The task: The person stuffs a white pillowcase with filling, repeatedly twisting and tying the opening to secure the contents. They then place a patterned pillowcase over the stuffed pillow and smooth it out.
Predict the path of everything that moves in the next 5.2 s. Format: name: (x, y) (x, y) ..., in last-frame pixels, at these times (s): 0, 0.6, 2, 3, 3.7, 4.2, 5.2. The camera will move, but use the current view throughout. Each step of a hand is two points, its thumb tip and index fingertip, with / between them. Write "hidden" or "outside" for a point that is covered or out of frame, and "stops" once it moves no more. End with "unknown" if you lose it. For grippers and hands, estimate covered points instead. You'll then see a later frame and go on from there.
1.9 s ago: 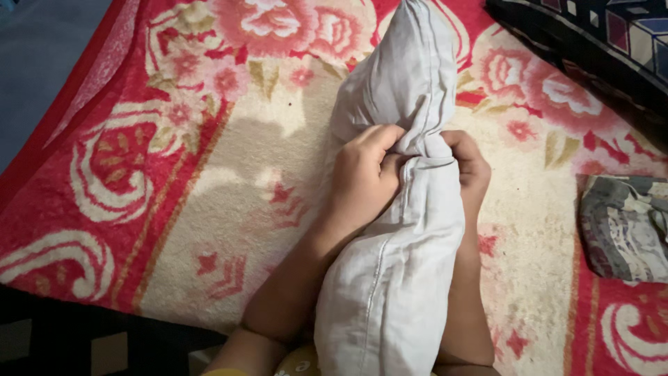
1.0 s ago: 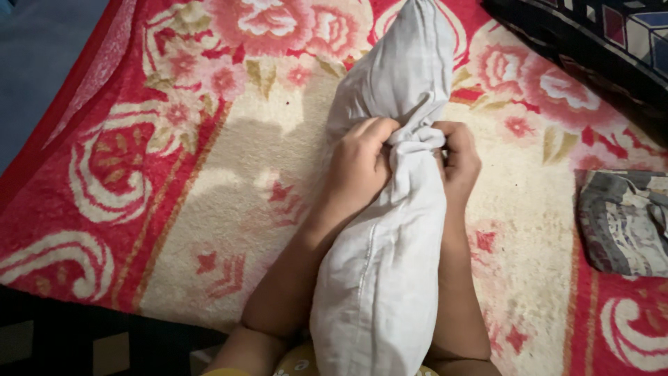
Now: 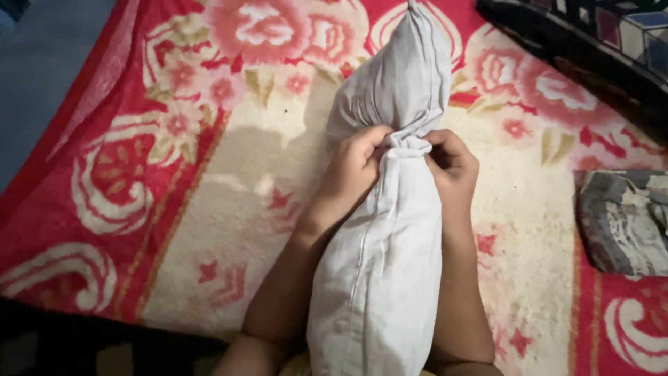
white pillow: (395, 188) (388, 183) (384, 198) (389, 205) (383, 204) (380, 204) (388, 205)
left hand: (384, 149)/(394, 135) (344, 111)/(341, 95) (371, 144)/(359, 119) (393, 169)/(402, 148) (391, 158)/(387, 123) (393, 167)/(396, 154) (392, 161)/(404, 140)
right hand: (418, 150)/(421, 143) (467, 135)/(448, 135) (449, 147)/(450, 136) (421, 153)/(432, 138) (430, 154)/(445, 127) (423, 153)/(424, 140) (424, 157)/(428, 145)

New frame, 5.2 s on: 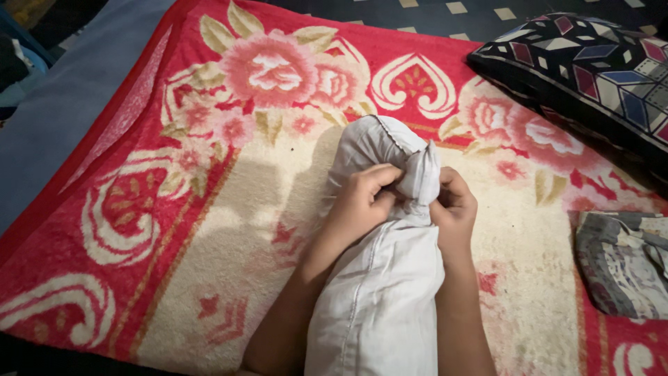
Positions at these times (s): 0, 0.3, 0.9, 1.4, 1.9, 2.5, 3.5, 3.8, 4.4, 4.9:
white pillow: (388, 235) (394, 242) (386, 226) (385, 230) (381, 226) (398, 212) (408, 221) (415, 210) (410, 206) (407, 205)
left hand: (393, 192)/(403, 173) (409, 230)/(416, 221) (383, 202)/(386, 166) (387, 209)/(398, 200) (349, 197)/(337, 187) (397, 207)/(405, 182) (401, 194)/(399, 177) (418, 212)/(421, 197) (397, 222)/(398, 199) (404, 204)/(395, 197)
right hand: (422, 190)/(425, 178) (449, 180)/(453, 173) (408, 205)/(413, 181) (425, 185)/(424, 181) (478, 191)/(479, 189) (406, 205)/(401, 199) (421, 194)/(415, 183) (440, 183)/(447, 180) (442, 232)/(441, 198) (424, 200)/(425, 193)

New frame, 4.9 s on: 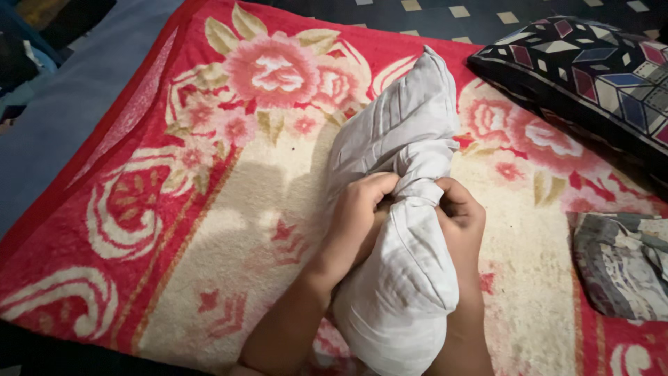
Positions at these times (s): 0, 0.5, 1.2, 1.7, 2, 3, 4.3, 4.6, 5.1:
white pillow: (405, 204) (417, 205) (413, 205) (395, 207) (398, 212) (410, 203) (417, 200) (415, 201) (421, 205)
left hand: (402, 202)/(394, 195) (410, 219)/(410, 208) (398, 221)/(409, 209) (371, 170)/(360, 156) (396, 182)/(387, 163) (403, 213)/(404, 204) (408, 206)/(413, 181) (393, 210)/(404, 193) (419, 222)/(407, 196)
right hand: (422, 198)/(423, 191) (467, 178)/(470, 171) (444, 197)/(444, 188) (437, 242)/(436, 213) (399, 238)/(397, 216) (431, 202)/(433, 198) (453, 230)/(432, 206) (428, 200)/(427, 200) (489, 196)/(498, 189)

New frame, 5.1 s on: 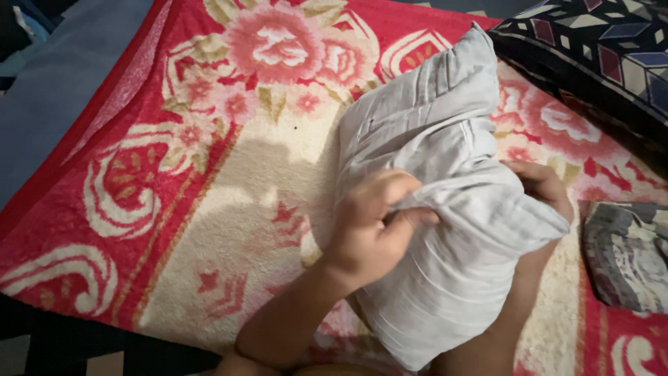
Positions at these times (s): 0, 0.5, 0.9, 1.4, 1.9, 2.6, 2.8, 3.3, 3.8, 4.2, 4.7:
white pillow: (433, 195) (430, 194) (424, 192) (428, 190) (443, 198) (435, 191) (442, 191) (426, 194) (416, 188) (424, 192) (439, 192)
left hand: (431, 214)/(419, 186) (418, 212)/(425, 185) (405, 205)/(421, 192) (410, 189)/(394, 155) (441, 226)/(434, 191) (424, 204)/(397, 182) (432, 216)/(429, 178) (405, 209)/(424, 183) (393, 150)/(394, 132) (416, 162)/(405, 150) (428, 221)/(441, 202)
right hand: (507, 186)/(517, 179) (450, 200)/(455, 184) (485, 192)/(481, 182) (465, 230)/(478, 186) (485, 208)/(496, 182) (534, 209)/(546, 201) (472, 216)/(481, 209) (441, 215)/(446, 201) (455, 154)/(457, 155) (471, 171)/(473, 163) (441, 218)/(457, 196)

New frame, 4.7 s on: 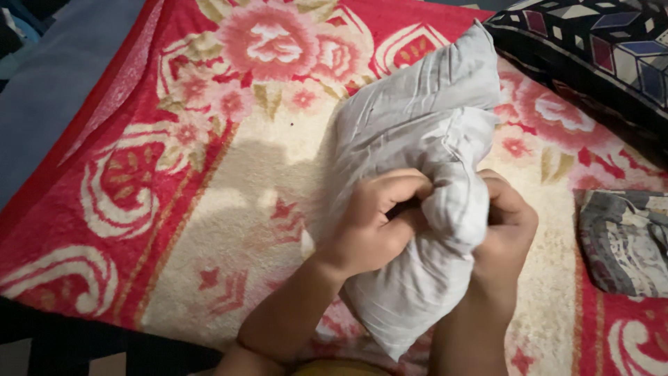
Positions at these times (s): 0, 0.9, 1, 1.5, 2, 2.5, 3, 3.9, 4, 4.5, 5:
white pillow: (436, 183) (430, 184) (434, 183) (427, 186) (425, 186) (409, 188) (411, 188) (405, 198) (404, 198) (399, 197) (398, 193)
left hand: (425, 212)/(438, 192) (421, 182)/(429, 165) (425, 198)/(435, 173) (422, 202)/(433, 177) (390, 197)/(412, 192) (402, 164)/(387, 133) (383, 148)/(383, 136) (400, 170)/(406, 151) (397, 169)/(402, 153) (391, 154)/(382, 137) (394, 162)/(399, 155)
right hand: (439, 209)/(454, 187) (440, 188)/(446, 170) (441, 191)/(445, 178) (444, 197)/(447, 189) (510, 194)/(511, 199) (416, 158)/(418, 145) (467, 149)/(466, 142) (418, 169)/(421, 164) (417, 167)/(416, 164) (451, 167)/(439, 169) (411, 168)/(413, 162)

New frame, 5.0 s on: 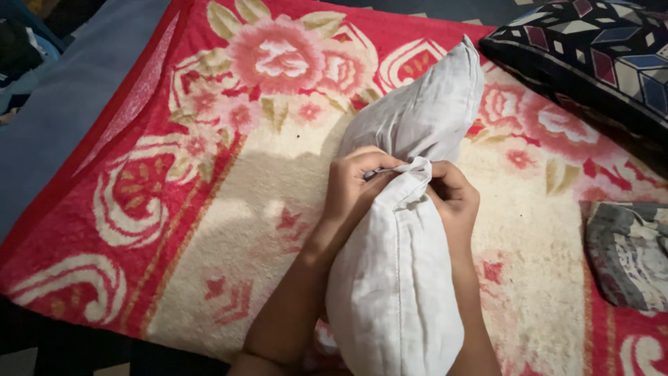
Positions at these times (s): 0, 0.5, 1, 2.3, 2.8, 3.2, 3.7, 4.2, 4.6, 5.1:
left hand: (399, 173)/(403, 166) (393, 165)/(393, 164) (354, 159)/(356, 139) (382, 166)/(384, 152) (357, 157)/(369, 147) (401, 177)/(402, 168) (381, 166)/(387, 150) (392, 164)/(395, 153) (374, 165)/(382, 150) (349, 144)/(345, 132)
right hand: (415, 179)/(417, 173) (448, 171)/(454, 170) (500, 204)/(513, 198) (416, 176)/(419, 175) (486, 174)/(453, 174) (420, 168)/(423, 153) (423, 167)/(420, 157) (417, 166)/(418, 153) (427, 166)/(427, 159) (459, 170)/(471, 146)

